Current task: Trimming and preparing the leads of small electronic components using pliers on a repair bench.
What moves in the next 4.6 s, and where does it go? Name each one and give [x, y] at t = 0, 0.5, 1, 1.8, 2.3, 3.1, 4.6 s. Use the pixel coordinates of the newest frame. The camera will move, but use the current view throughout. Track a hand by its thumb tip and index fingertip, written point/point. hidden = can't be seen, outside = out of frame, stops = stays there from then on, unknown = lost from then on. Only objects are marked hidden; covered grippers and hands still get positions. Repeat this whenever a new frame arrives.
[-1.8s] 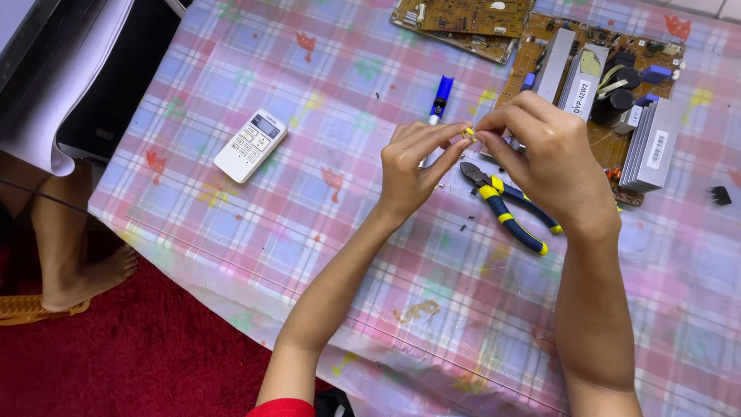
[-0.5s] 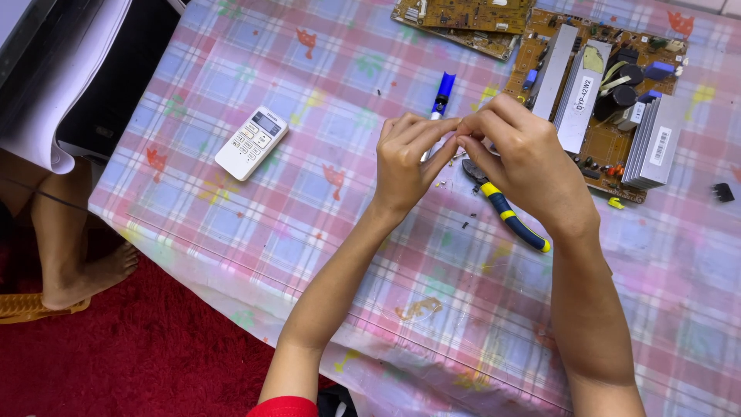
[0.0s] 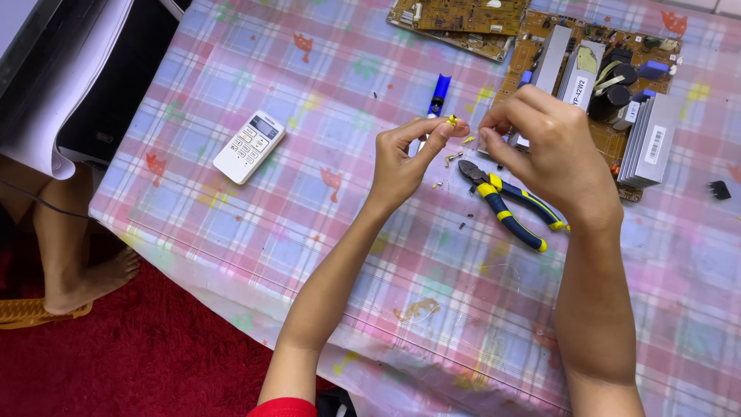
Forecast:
small yellow coil bobbin: [452, 120] [465, 130] [436, 111] [441, 113] [430, 104] [469, 137] [466, 134]
left hand: [450, 127]/[464, 126] [465, 140]/[465, 126] [431, 115]/[444, 119] [443, 121]/[443, 111] [432, 114]/[431, 103] [468, 144]/[466, 136] [466, 140]/[466, 128]
right hand: [482, 129]/[489, 132] [511, 107]/[510, 114] [500, 119]/[503, 128] [526, 101]/[526, 109] [503, 124]/[504, 131] [527, 91]/[531, 101] [478, 120]/[480, 123]

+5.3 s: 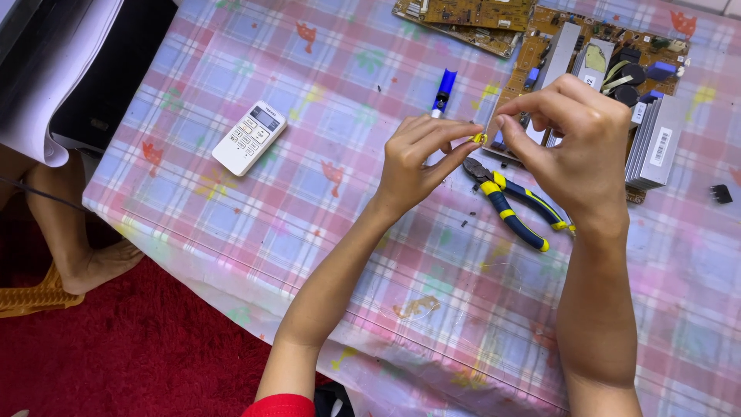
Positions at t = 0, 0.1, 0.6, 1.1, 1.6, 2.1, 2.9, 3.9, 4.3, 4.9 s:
small yellow coil bobbin: [478, 138] [473, 130] [475, 136] [452, 116] [462, 122] [448, 112] [459, 120] [464, 120] [459, 118] [465, 121]
left hand: [478, 144]/[480, 131] [472, 135]/[470, 126] [473, 139]/[474, 131] [456, 121]/[453, 118] [460, 125]/[458, 125] [452, 119]/[447, 119] [460, 123]/[460, 117] [463, 125]/[464, 124] [458, 124]/[461, 119] [462, 126]/[461, 129]
right hand: [504, 109]/[502, 115] [493, 119]/[496, 123] [534, 106]/[529, 106] [531, 101]/[537, 103] [559, 77]/[571, 80] [557, 93]/[563, 97] [475, 126]/[471, 120] [498, 137]/[499, 143] [516, 124]/[514, 126] [529, 108]/[529, 114]

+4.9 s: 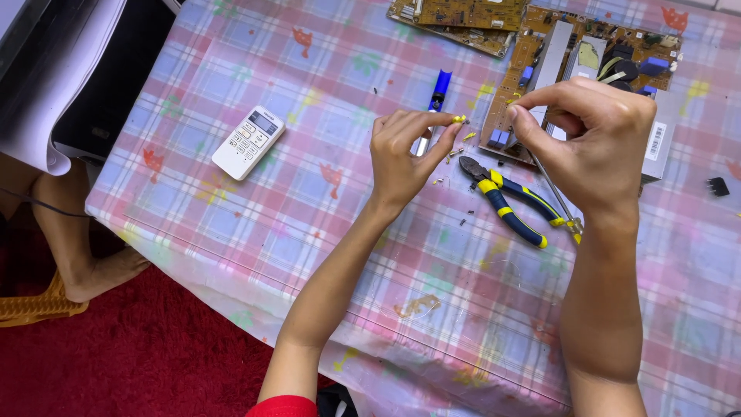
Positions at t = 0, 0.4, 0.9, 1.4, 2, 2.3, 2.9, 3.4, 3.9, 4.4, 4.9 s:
small yellow coil bobbin: [460, 119] [440, 106] [455, 119] [448, 114] [453, 126] [452, 127] [447, 124] [442, 127] [438, 121] [438, 116] [438, 106]
thin copper wire: [489, 115] [480, 108] [501, 107] [499, 103] [508, 102] [513, 102] [523, 102] [547, 97] [616, 71] [615, 69] [492, 122]
left hand: [456, 125]/[455, 128] [439, 114]/[440, 111] [454, 124]/[457, 121] [449, 120]/[442, 130] [463, 130]/[445, 124] [463, 126]/[452, 121] [447, 118]/[445, 118] [455, 121]/[438, 125] [445, 116]/[436, 121] [446, 118]/[439, 112] [440, 113]/[437, 104]
right hand: [522, 105]/[522, 111] [525, 102]/[530, 112] [546, 89]/[553, 101] [555, 88]/[561, 100] [578, 77]/[583, 83] [579, 76]/[587, 87] [589, 68]/[591, 84] [632, 65]/[638, 74] [688, 59]/[674, 75] [675, 64]/[674, 70] [536, 130]/[538, 133]

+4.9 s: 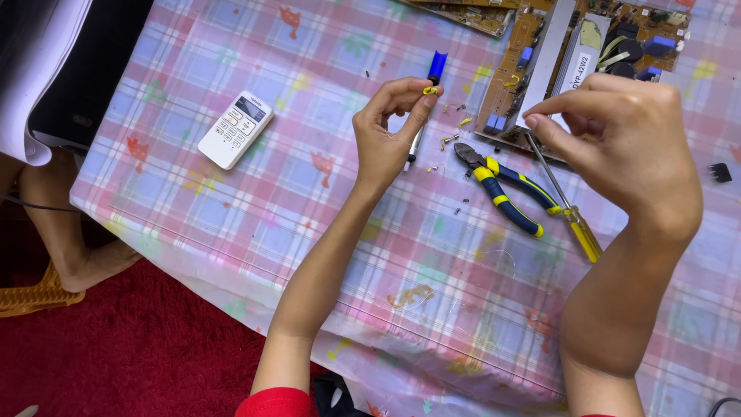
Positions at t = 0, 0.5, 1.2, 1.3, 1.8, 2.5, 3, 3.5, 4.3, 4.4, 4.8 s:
small yellow coil bobbin: [430, 90] [411, 79] [440, 98] [449, 109] [464, 123] [471, 145] [461, 123] [457, 114] stops
left hand: [432, 98]/[429, 87] [418, 87]/[410, 82] [440, 107]/[439, 100] [452, 117]/[448, 110] [457, 127]/[463, 118] [466, 142]/[457, 146] [454, 126]/[458, 128] [448, 114]/[451, 114] stops
right hand: [533, 115]/[534, 118] [569, 122]/[565, 122] [480, 120]/[471, 78] [471, 121]/[459, 91] [468, 120]/[461, 117] [479, 149]/[473, 136] [482, 124]/[479, 120] [464, 129]/[471, 125] [469, 122]/[477, 126] [469, 122]/[478, 126] [461, 122]/[468, 126]

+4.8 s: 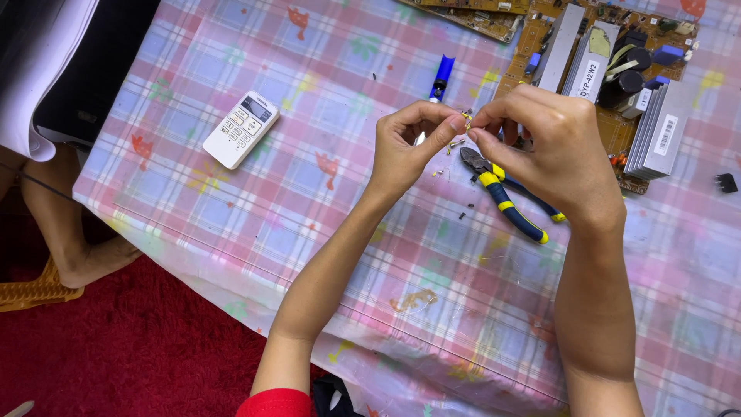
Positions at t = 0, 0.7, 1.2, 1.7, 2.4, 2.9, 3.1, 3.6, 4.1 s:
small yellow coil bobbin: [465, 119] [446, 108] [453, 108] [456, 112] [466, 121] [458, 110] [457, 111] [461, 117] [457, 111]
left hand: [461, 122]/[460, 124] [444, 108]/[441, 112] [449, 112]/[450, 118] [456, 119]/[456, 124] [461, 124]/[458, 123] [452, 114]/[455, 120] [453, 116]/[456, 118] [455, 119]/[455, 125] [453, 115]/[453, 117]
right hand: [471, 127]/[478, 131] [507, 104]/[511, 116] [458, 111]/[471, 116] [477, 102]/[473, 113] [503, 96]/[500, 97] [503, 93]/[502, 95] [487, 96]/[482, 82] [467, 133]/[468, 127] [503, 90]/[503, 99]

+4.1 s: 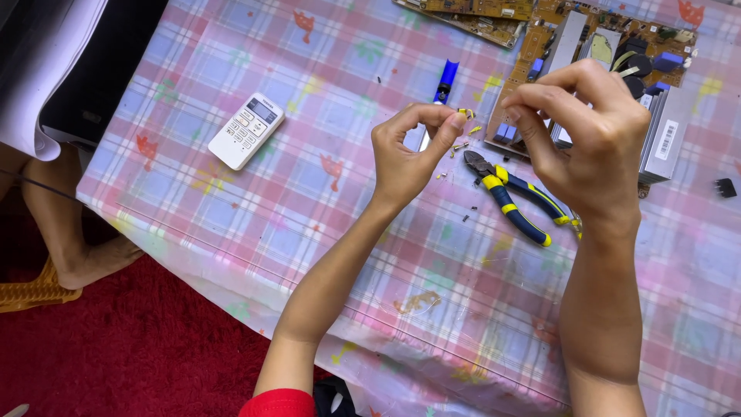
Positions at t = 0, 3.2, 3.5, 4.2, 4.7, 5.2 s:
small yellow coil bobbin: [465, 114] [439, 100] [453, 106] [463, 114] [455, 108] [445, 107]
thin copper wire: [489, 111] hidden [467, 109] [491, 104] [485, 102] [455, 135]
left hand: [461, 118]/[461, 120] [437, 103]/[437, 115] [449, 110]/[445, 120] [456, 115]/[453, 122] [452, 114]/[452, 117] [440, 107]/[440, 120]
right hand: [511, 93]/[511, 102] [568, 99]/[546, 95] [474, 108]/[478, 104] [514, 86]/[522, 96] [512, 83]/[523, 95] [463, 158]/[470, 159]

